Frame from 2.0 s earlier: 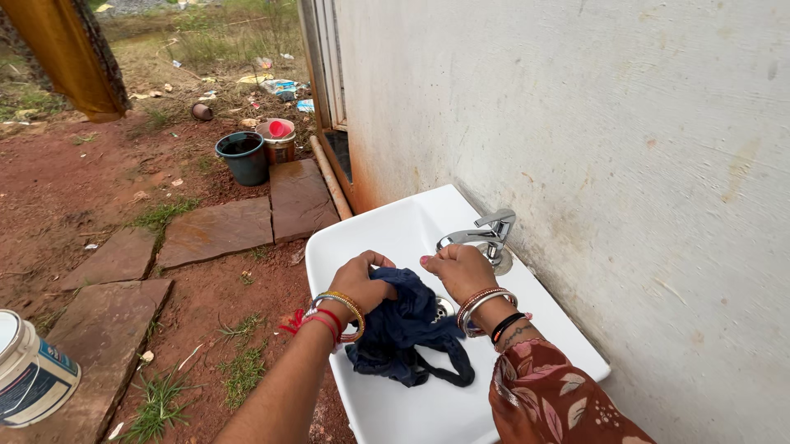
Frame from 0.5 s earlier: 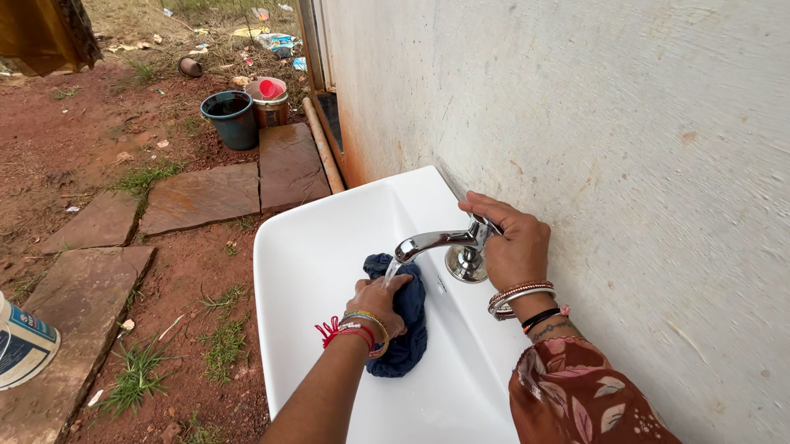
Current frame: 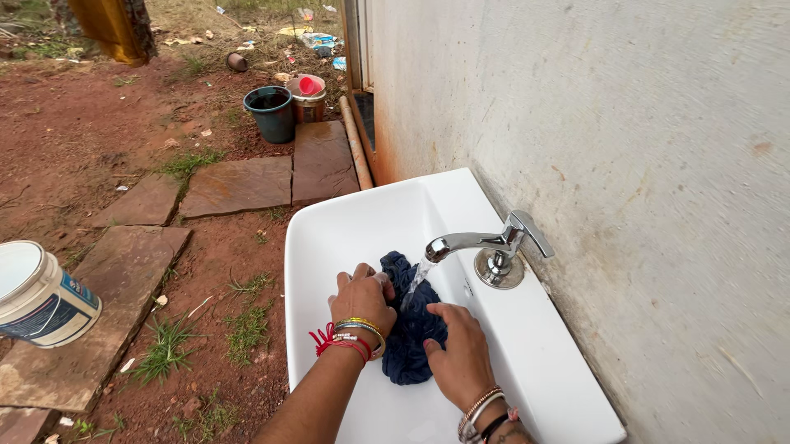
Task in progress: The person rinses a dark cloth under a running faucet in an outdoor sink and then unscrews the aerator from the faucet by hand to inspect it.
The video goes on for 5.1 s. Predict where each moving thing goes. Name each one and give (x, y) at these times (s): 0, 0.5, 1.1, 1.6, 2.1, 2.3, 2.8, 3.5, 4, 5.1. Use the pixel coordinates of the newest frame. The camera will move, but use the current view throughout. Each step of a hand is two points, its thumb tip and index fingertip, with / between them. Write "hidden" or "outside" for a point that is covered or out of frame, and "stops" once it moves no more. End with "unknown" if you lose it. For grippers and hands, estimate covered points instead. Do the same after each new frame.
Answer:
dark navy cloth: (411, 321) (420, 307) (413, 308) (381, 270) (406, 260) (389, 270) stops
chrome faucet lever handle: (531, 233) (531, 233) (531, 233) (531, 233) (531, 233) (531, 233) (531, 233) (531, 233) (531, 233) (516, 225)
left hand: (385, 314)/(387, 295) (411, 289)/(421, 282) (424, 291)/(408, 282) (416, 283)/(376, 249) (414, 288)/(419, 272) (398, 277)/(413, 279) (398, 260)/(410, 261) (349, 207)/(369, 208) (522, 165)/(527, 153) (491, 249)/(487, 239)
right hand: (429, 343)/(431, 308) (434, 321)/(440, 288) (430, 335)/(428, 286) (425, 303)/(435, 278) (435, 291)/(437, 284) (442, 279)/(424, 284) (437, 253)/(423, 249) (402, 194)/(384, 197) (542, 154)/(519, 149) (512, 206)/(516, 198)

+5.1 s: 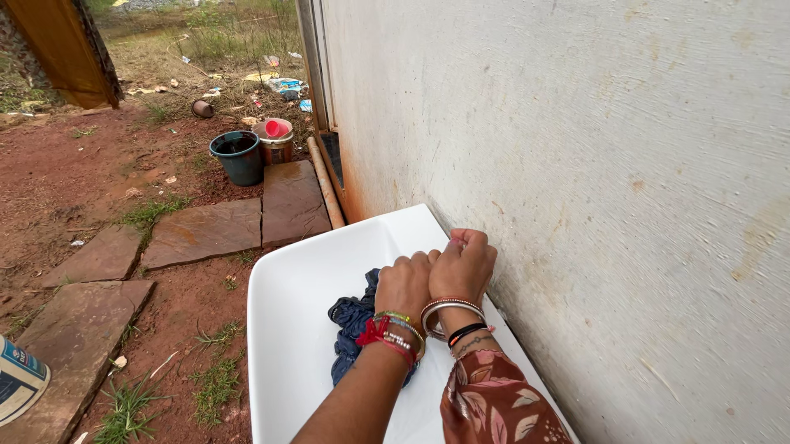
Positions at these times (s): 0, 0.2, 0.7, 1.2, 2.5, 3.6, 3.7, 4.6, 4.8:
dark navy cloth: (357, 327) (357, 327) (357, 327) (367, 334) (352, 318) (353, 304) (355, 304) (359, 319) (364, 328)
left hand: (436, 283)/(431, 275) (427, 300)/(417, 286) (356, 296)/(363, 294) (385, 332)/(381, 313) (378, 390)/(370, 376) (371, 364)/(379, 356) (370, 375)/(373, 367) (370, 408)/(380, 370) (359, 387)/(381, 368)
right hand: (450, 243)/(455, 235) (449, 258)/(447, 234) (457, 259)/(454, 240) (439, 265)/(450, 243) (382, 369)/(378, 354) (395, 351)/(394, 346) (398, 354)/(393, 347) (398, 353)/(398, 356) (409, 377)/(397, 364)

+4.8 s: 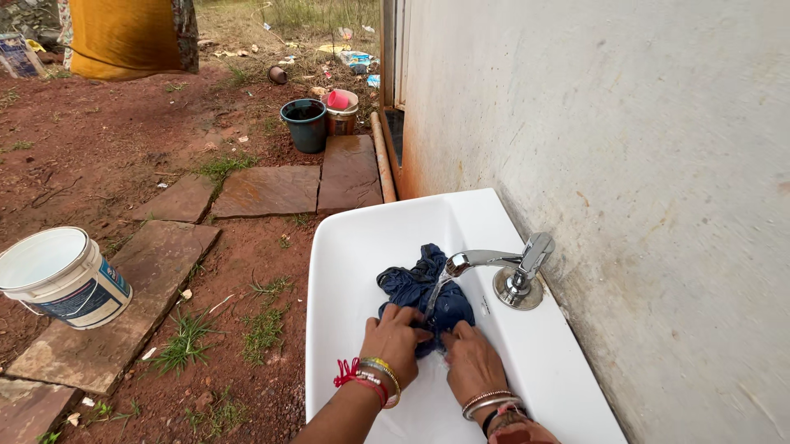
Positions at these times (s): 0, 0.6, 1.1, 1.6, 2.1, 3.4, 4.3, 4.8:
dark navy cloth: (425, 296) (424, 305) (445, 309) stops
left hand: (406, 355)/(429, 340) (409, 382)/(410, 359) (404, 365)/(422, 361) (547, 343)/(557, 302) (549, 388)/(545, 322) (579, 416)/(590, 359) (515, 382)/(530, 345) (492, 315)/(501, 324)
right hand: (456, 355)/(445, 340) (443, 383)/(439, 343) (458, 353)/(441, 345) (536, 308)/(550, 284) (516, 372)/(556, 319) (596, 386)/(622, 357) (583, 396)/(590, 355) (532, 390)/(555, 337)

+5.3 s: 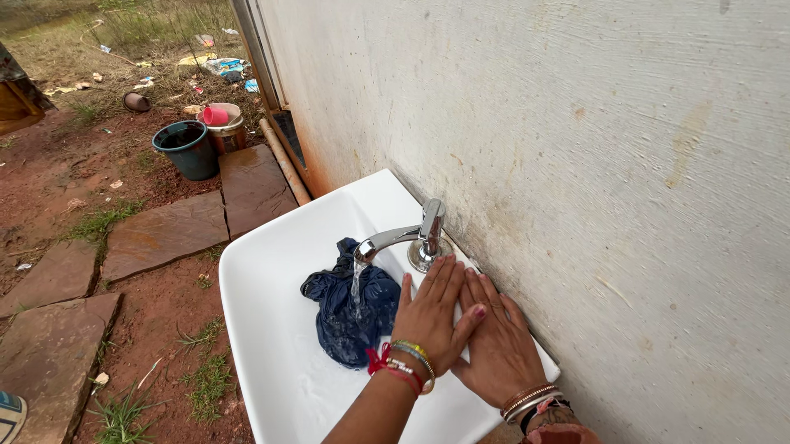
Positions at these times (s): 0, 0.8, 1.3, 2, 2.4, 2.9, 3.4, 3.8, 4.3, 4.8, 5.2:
left hand: (479, 308)/(453, 263) (457, 263)/(417, 228) (383, 331)/(396, 327) (453, 263)/(423, 230) (375, 339)/(388, 333) (402, 251)/(398, 214) (422, 253)/(404, 244) (405, 247)/(402, 227) (417, 271)/(402, 254) (397, 247)/(399, 233) (414, 274)/(405, 256)
right hand: (447, 353)/(462, 275) (437, 337)/(452, 260) (428, 329)/(444, 261) (438, 334)/(454, 260) (427, 321)/(452, 259) (413, 311)/(444, 249) (423, 323)/(415, 257) (426, 321)/(420, 263) (429, 324)/(419, 258) stops

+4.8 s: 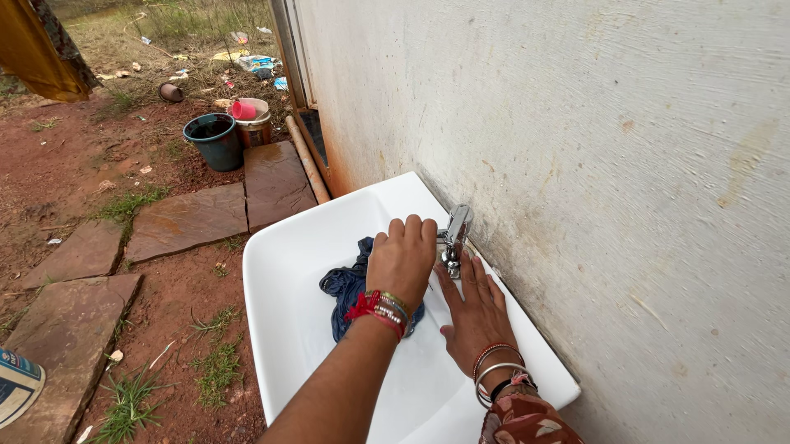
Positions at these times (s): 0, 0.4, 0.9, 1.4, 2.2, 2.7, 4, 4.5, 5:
left hand: (420, 249)/(424, 235) (435, 278)/(427, 259) (426, 251)/(428, 233) (434, 272)/(425, 260) (428, 258)/(417, 249) (358, 267)/(386, 281) (476, 217)/(465, 228) (475, 247)/(453, 243) (435, 299)/(438, 262)
right hand: (445, 330)/(439, 261) (444, 331)/(440, 261) (446, 329)/(443, 271) (448, 329)/(443, 262) (447, 331)/(440, 263) (445, 327)/(448, 261) (437, 317)/(459, 258) (442, 322)/(465, 253) (445, 314)/(459, 256)

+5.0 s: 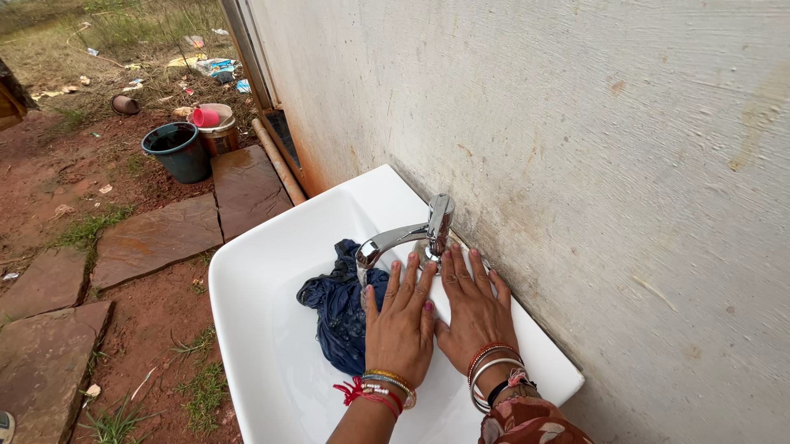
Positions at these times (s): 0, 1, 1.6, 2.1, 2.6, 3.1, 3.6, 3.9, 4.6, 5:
left hand: (425, 299)/(425, 259) (424, 300)/(418, 263) (447, 172)/(461, 188) (459, 231)/(450, 211) (462, 194)/(444, 203) (455, 207)/(446, 208) (465, 214)/(452, 209) (457, 219)/(447, 208) (461, 216)/(444, 209) (454, 196)/(465, 221)
right hand: (438, 313)/(447, 250) (447, 326)/(427, 267) (446, 315)/(447, 281) (429, 324)/(456, 257) (439, 320)/(455, 261) (434, 313)/(460, 254) (440, 321)/(461, 252) (442, 313)/(464, 253) (441, 338)/(457, 258) (443, 343)/(455, 258)

